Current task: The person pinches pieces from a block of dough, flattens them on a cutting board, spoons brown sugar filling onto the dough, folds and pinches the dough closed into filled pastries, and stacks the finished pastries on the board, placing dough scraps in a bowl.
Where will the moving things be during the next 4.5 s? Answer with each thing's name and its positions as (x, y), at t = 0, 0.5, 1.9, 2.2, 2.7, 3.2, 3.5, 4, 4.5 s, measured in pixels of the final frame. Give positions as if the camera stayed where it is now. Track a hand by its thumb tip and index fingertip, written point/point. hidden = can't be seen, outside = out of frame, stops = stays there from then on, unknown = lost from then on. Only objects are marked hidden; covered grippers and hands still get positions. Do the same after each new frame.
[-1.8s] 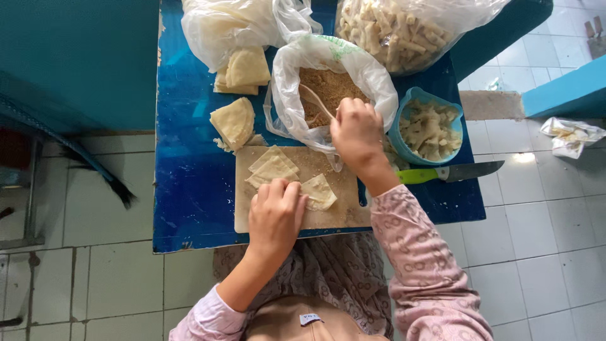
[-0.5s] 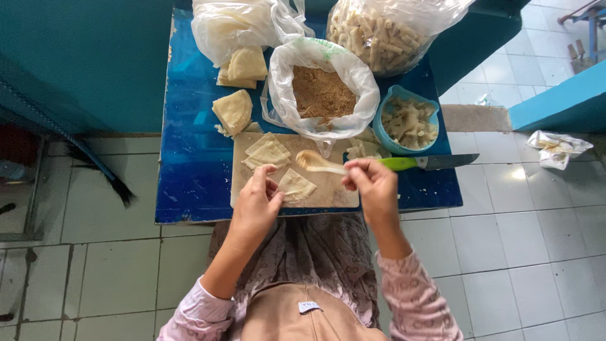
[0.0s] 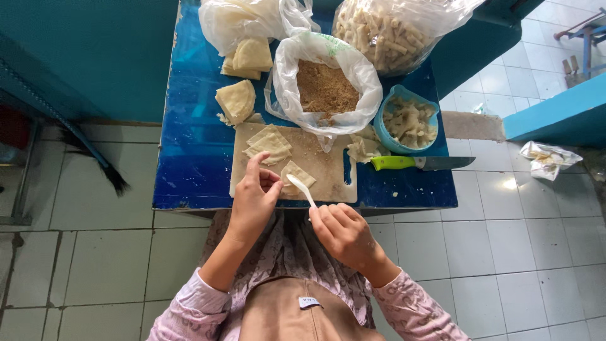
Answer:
white plastic spoon: (302, 189) (312, 176) (329, 59) stops
triangular dough wrapper: (296, 179) (296, 179) (294, 178) (298, 182) (298, 179) (298, 180) (298, 179) (289, 189) (295, 185)
left hand: (280, 181)/(268, 154) (283, 180)/(269, 151) (286, 201)/(290, 186) (287, 204)/(291, 191) (285, 195)/(289, 184) (292, 185)/(289, 182) (288, 191)/(286, 185) (285, 198)/(285, 178) (290, 199)/(292, 188)
right hand: (318, 222)/(314, 208) (329, 203)/(326, 196) (308, 202)/(303, 189) (303, 194)/(307, 190) (302, 191)/(303, 186) (302, 187)/(305, 181) (299, 191)/(300, 181) (301, 205)/(299, 186) (302, 200)/(299, 184)

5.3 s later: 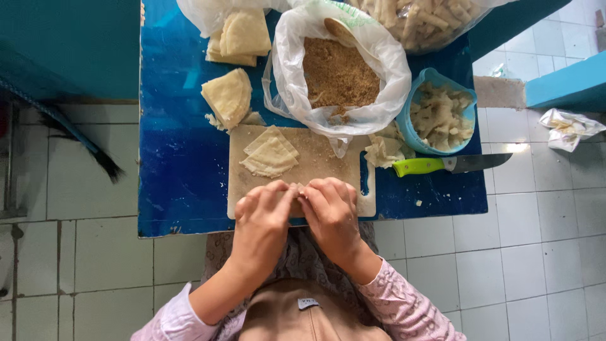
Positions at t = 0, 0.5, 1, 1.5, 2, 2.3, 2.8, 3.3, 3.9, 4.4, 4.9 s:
white plastic spoon: (342, 33) (342, 33) (342, 33) (342, 33) (342, 33) (342, 33) (348, 32) (344, 67) (327, 179) (327, 189) (353, 98)
triangular dough wrapper: (298, 190) (295, 179) hidden hidden hidden hidden hidden hidden hidden hidden hidden
triangular dough wrapper: (272, 155) (272, 155) (272, 155) (270, 151) (307, 184) stops
left hand: (281, 209)/(289, 181) (243, 156)/(229, 128) (261, 138)/(257, 135) (260, 133)/(251, 135) (262, 151)/(255, 150) (300, 190)/(292, 184) (298, 191)/(294, 177) (292, 190)/(287, 176) (290, 190)/(285, 174) (292, 190)/(286, 172) (303, 188)/(298, 170)
right hand: (304, 201)/(302, 186) (301, 183)/(302, 157) outside (293, 176)/(285, 166) (332, 186)/(330, 177) (375, 89)/(376, 86) (374, 46)/(376, 43) (365, 66)/(363, 65) (359, 180)/(356, 178) (352, 200)/(353, 198) (384, 118)/(381, 111)

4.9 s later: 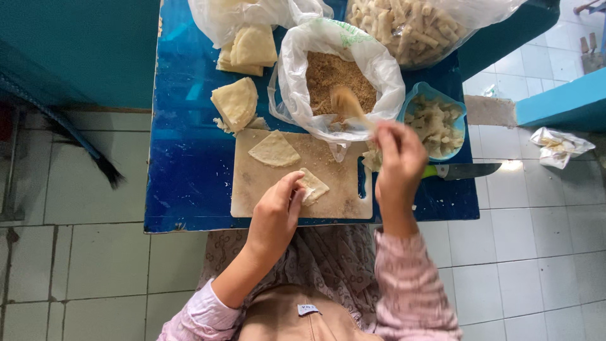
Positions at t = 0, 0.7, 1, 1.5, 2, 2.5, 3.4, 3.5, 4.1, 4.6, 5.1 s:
white plastic spoon: (351, 108) (332, 78) stops
triangular dough wrapper: (311, 188) (305, 186) (306, 186) (304, 182) (304, 180) (306, 177) (306, 189) (305, 189) (353, 121) hidden hidden
triangular dough wrapper: (275, 150) (275, 150) (275, 150) (275, 150) (275, 150) (275, 150) (275, 150) (275, 150) (281, 151) (284, 151) (304, 173)
left hand: (304, 192)/(300, 174) (303, 198)/(298, 190) (300, 201)/(301, 187) (299, 203)/(301, 189) (297, 197)/(295, 189) (299, 184)/(298, 179) (285, 202)/(297, 171) (280, 201)/(294, 168) (270, 155)/(260, 138) (272, 151)/(266, 144) (292, 172)/(288, 157)
right hand: (380, 127)/(377, 121) (316, 188)/(317, 179) (316, 198)/(314, 190) (312, 190)/(318, 190) (311, 191)/(312, 185) (309, 184)/(310, 177) (314, 199)/(311, 179) (311, 197)/(308, 181) (364, 132)/(367, 122) (346, 125)/(341, 119) (340, 146)/(335, 137)

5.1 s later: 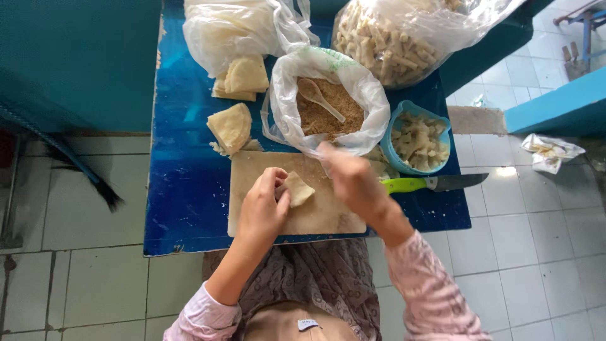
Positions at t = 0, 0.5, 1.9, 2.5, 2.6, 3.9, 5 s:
white plastic spoon: (320, 99) (340, 103) (301, 206) (319, 171) (329, 138) (317, 102) (317, 102)
left hand: (287, 190)/(281, 175) (281, 199)/(277, 182) (279, 194)/(270, 172) (277, 189)/(273, 168) (282, 190)/(277, 170) (286, 207)/(286, 198) (282, 197)/(283, 191)
right hand: (331, 163)/(326, 155) (354, 115)/(354, 113) (322, 234)/(314, 223) (330, 201)/(327, 194) (337, 173)/(336, 162) (296, 195)/(301, 193) (297, 196)/(298, 189)

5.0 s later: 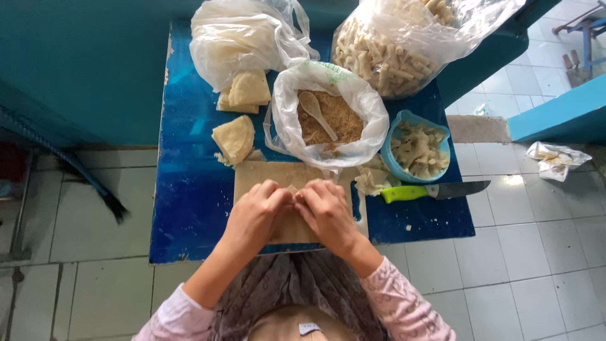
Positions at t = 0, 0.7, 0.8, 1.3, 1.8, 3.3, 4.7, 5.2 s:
triangular dough wrapper: (294, 192) (292, 211) (295, 211) (284, 201) hidden hidden hidden hidden
stack of dough wrappers: (234, 138) (234, 138) (234, 138) (234, 138) (234, 138) (224, 122) (221, 199) (210, 211)
triangular dough wrapper: hidden hidden hidden hidden hidden hidden (270, 169) (251, 169)
left hand: (284, 206)/(286, 200) (277, 225)/(281, 195) (277, 225)/(281, 193) (240, 195)/(220, 169) (194, 119)/(193, 101) (205, 123)/(225, 101) (216, 192)/(214, 183) (208, 204)/(206, 193)
right hand: (299, 205)/(299, 198) (309, 222)/(303, 191) (310, 220)/(304, 191) (292, 200)/(291, 188) (401, 17)/(406, 4) (233, 134)/(231, 119) (291, 164)/(285, 152) (268, 179)/(260, 170)

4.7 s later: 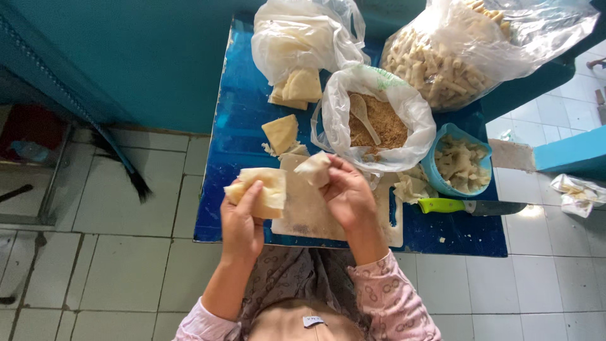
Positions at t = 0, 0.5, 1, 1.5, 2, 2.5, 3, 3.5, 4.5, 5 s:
stack of dough wrappers: (259, 191) (248, 201) (245, 203) (235, 205) (269, 208) (274, 203) (259, 214) (273, 216) (292, 213) (288, 210)
triangular dough wrapper: (313, 169) (296, 166) stops
left hand: (256, 184)/(254, 175) (249, 195)/(247, 184) (243, 196)/(240, 185) (235, 198)/(230, 187) (271, 203)/(268, 189) (292, 196)/(289, 196) (270, 196)/(270, 186) (273, 192)/(282, 184) (273, 206)/(286, 185) (285, 208)/(283, 181)
right hand: (331, 167)/(326, 154) (307, 178)/(301, 168) (307, 165)/(312, 164) (315, 169)/(318, 167) (298, 194)/(295, 190) (311, 176)/(308, 164) (321, 168)/(321, 166) (322, 172)/(326, 173) (292, 216)/(294, 208) (295, 215)/(293, 210)

